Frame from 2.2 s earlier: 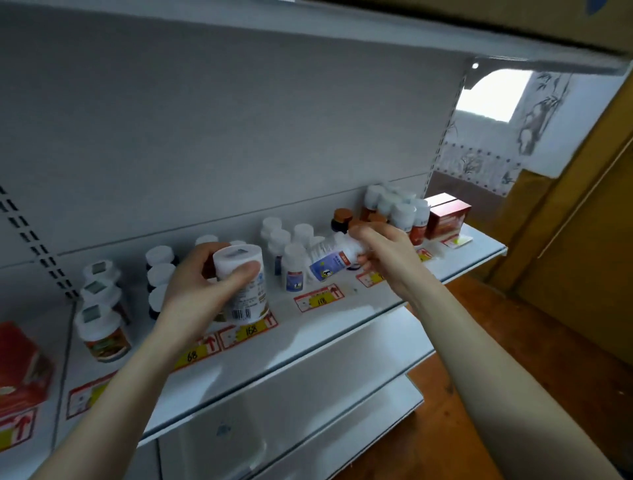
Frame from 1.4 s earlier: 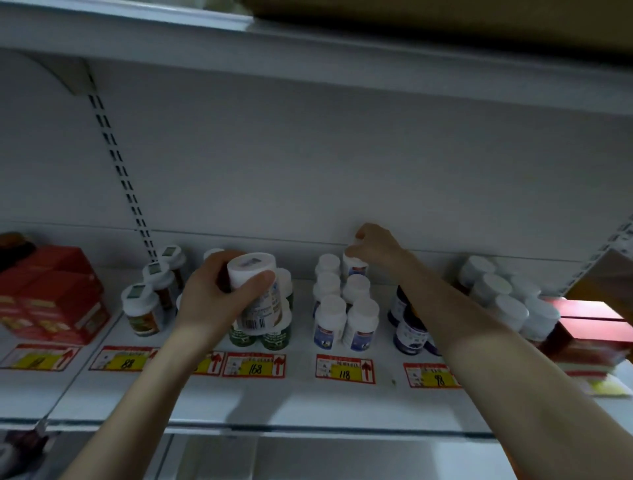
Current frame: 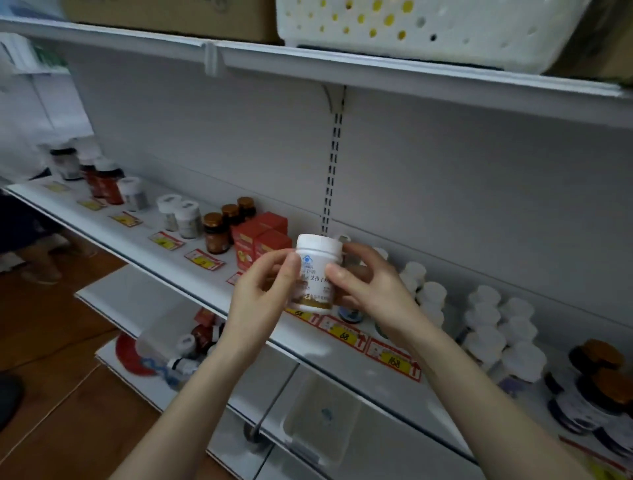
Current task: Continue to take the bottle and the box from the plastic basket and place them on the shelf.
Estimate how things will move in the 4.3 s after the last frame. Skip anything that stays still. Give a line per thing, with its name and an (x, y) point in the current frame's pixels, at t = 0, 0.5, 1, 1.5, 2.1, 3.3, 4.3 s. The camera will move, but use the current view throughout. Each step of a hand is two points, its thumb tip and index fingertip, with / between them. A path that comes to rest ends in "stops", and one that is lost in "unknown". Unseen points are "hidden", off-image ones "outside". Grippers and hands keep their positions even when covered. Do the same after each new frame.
white bottle with gold-banded label: (315, 274) (83, 262) (74, 228) (162, 170) (193, 195) (175, 191) hidden
left hand: (302, 262)/(308, 253) (75, 286)/(74, 248) (68, 245)/(67, 219) (122, 248)/(123, 251) (130, 255)/(131, 259) (129, 256)/(130, 259) (105, 332)/(123, 335)
right hand: (325, 262)/(331, 238) (83, 224)/(90, 229) (67, 203)/(76, 201) (163, 156)/(172, 153) (190, 190)/(195, 188) (183, 181)/(188, 182) (160, 321)/(173, 317)

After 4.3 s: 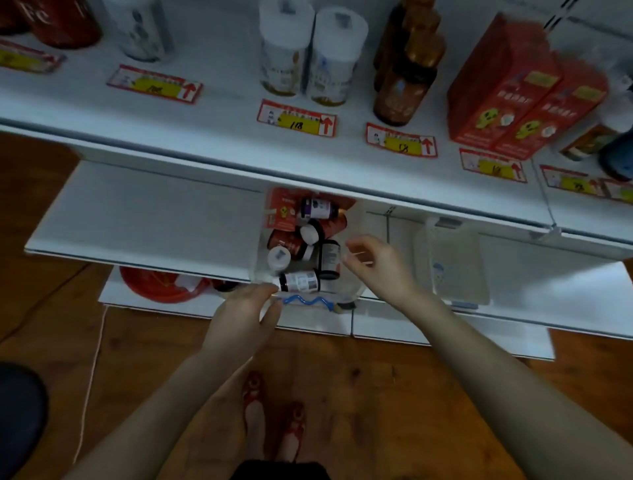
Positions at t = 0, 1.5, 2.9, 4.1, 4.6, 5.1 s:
long red supplement box: (341, 202) (323, 181) (342, 214) (414, 310) outside outside
purple bottle with orange cap: (318, 209) (318, 209) (316, 225) (280, 370) outside outside
left hand: (283, 300)/(276, 289) (301, 246)/(298, 240) (320, 233)/(312, 211) (322, 367)/(306, 304) outside unknown
right hand: (342, 254)/(344, 241) (329, 207)/(341, 191) (340, 235)/(350, 225) (446, 346)/(464, 296) outside outside

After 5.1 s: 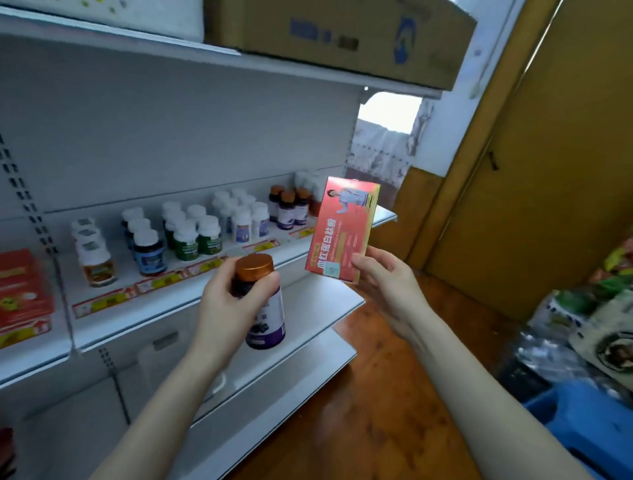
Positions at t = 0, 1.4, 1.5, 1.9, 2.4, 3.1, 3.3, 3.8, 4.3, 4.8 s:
long red supplement box: (342, 230) (403, 194) (400, 194) (388, 189) (367, 159) (337, 180) stops
purple bottle with orange cap: (260, 302) (386, 191) (385, 191) (377, 183) (371, 169) (372, 173) (373, 174) (375, 172) (380, 164) (362, 164)
left hand: (281, 277)/(266, 264) (390, 187)/(383, 178) (389, 186)/(380, 178) (377, 179)/(371, 170) (367, 162)/(357, 157) (358, 170)/(358, 164) (358, 170)/(358, 165) (359, 168)/(359, 164) (369, 149)/(354, 155) (347, 159)/(334, 159)
right hand: (349, 257)/(345, 252) (421, 180)/(420, 174) (417, 181)/(416, 169) (405, 174)/(400, 171) (382, 154)/(380, 147) (349, 175)/(345, 172) (349, 177)/(346, 175) (349, 177)/(346, 177) (363, 165)/(365, 166) (359, 175)/(346, 178)

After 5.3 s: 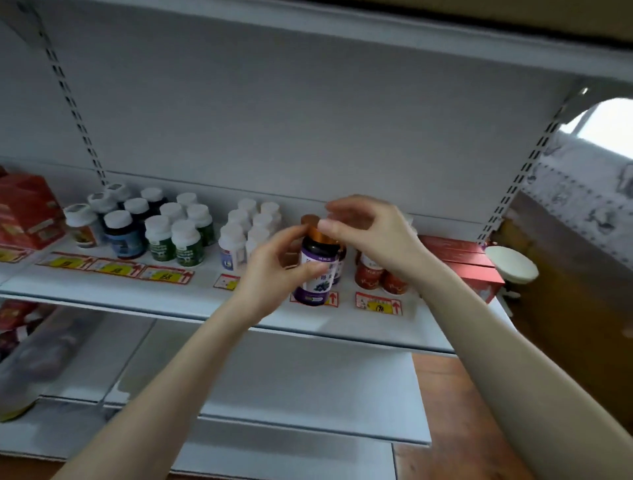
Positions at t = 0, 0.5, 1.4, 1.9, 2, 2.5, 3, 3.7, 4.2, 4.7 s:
purple bottle with orange cap: (318, 265) (321, 238) (336, 219) (333, 224) (333, 224) (334, 228) hidden hidden hidden hidden
left hand: (323, 264)/(316, 225) (310, 268)/(298, 243) (300, 327)/(297, 336) (302, 336)/(298, 336) (302, 332)/(298, 335) (265, 326)/(259, 338) outside outside outside outside
right hand: (318, 219)/(320, 205) (322, 207)/(325, 204) (331, 206)/(334, 205) (327, 223)/(331, 229) (332, 223)/(334, 232) (272, 213)/(268, 217) outside outside outside outside/(9, 326)

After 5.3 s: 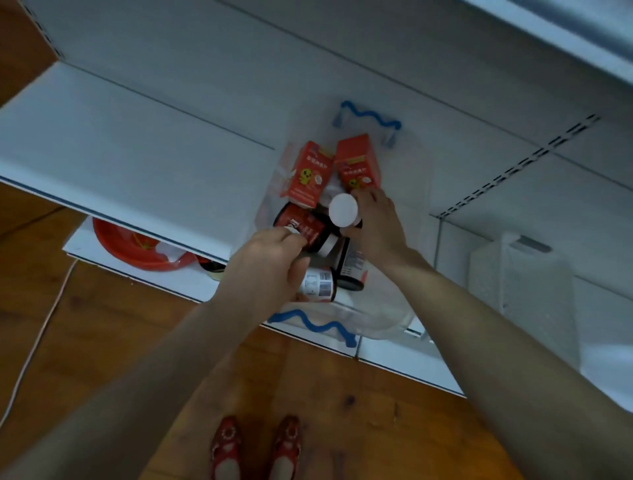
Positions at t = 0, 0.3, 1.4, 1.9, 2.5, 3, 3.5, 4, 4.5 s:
red Fe bottle with white cap: (350, 211) (373, 227) (380, 275) (360, 291) hidden hidden hidden hidden hidden
left hand: (304, 259)/(293, 258) (313, 247)/(310, 220) (343, 245)/(312, 217) unknown
right hand: (343, 227)/(350, 191) (365, 240)/(384, 205) (383, 304)/(404, 254) unknown

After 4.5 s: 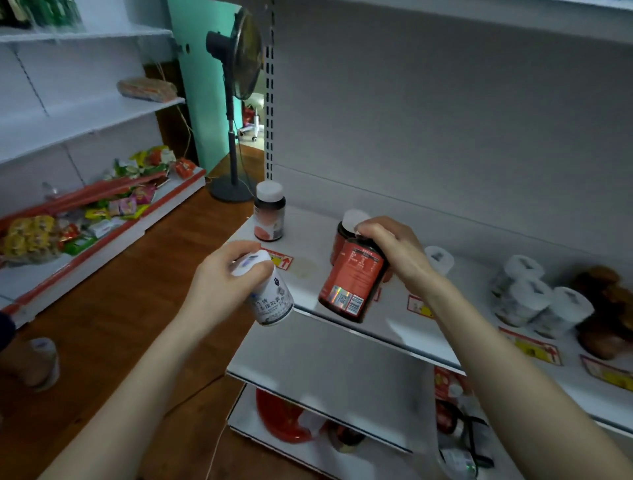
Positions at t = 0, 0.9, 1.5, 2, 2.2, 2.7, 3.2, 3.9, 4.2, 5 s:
red Fe bottle with white cap: (354, 275) (379, 280) (382, 209) (379, 174) (369, 194) (360, 210) stops
white bottle with black lettering: (263, 288) (296, 278) (290, 272) (300, 255) (301, 259) (299, 262) (301, 254) (375, 285) (416, 305) (470, 283)
left hand: (273, 262)/(265, 243) (304, 254)/(310, 235) (299, 249)/(303, 230) (311, 233)/(305, 219) (313, 236)/(302, 223) (307, 238)/(298, 226) (307, 221)/(300, 214) (369, 262)/(376, 262) (417, 290)/(430, 273) (426, 346)/(404, 338)
right hand: (355, 222)/(355, 231) (403, 278)/(401, 252) (404, 179)/(410, 164) (379, 150)/(380, 138) (366, 174)/(365, 163) (356, 206)/(354, 196) (364, 178)/(359, 179) (384, 304)/(389, 288) (435, 272)/(436, 269) (471, 268)/(471, 260)

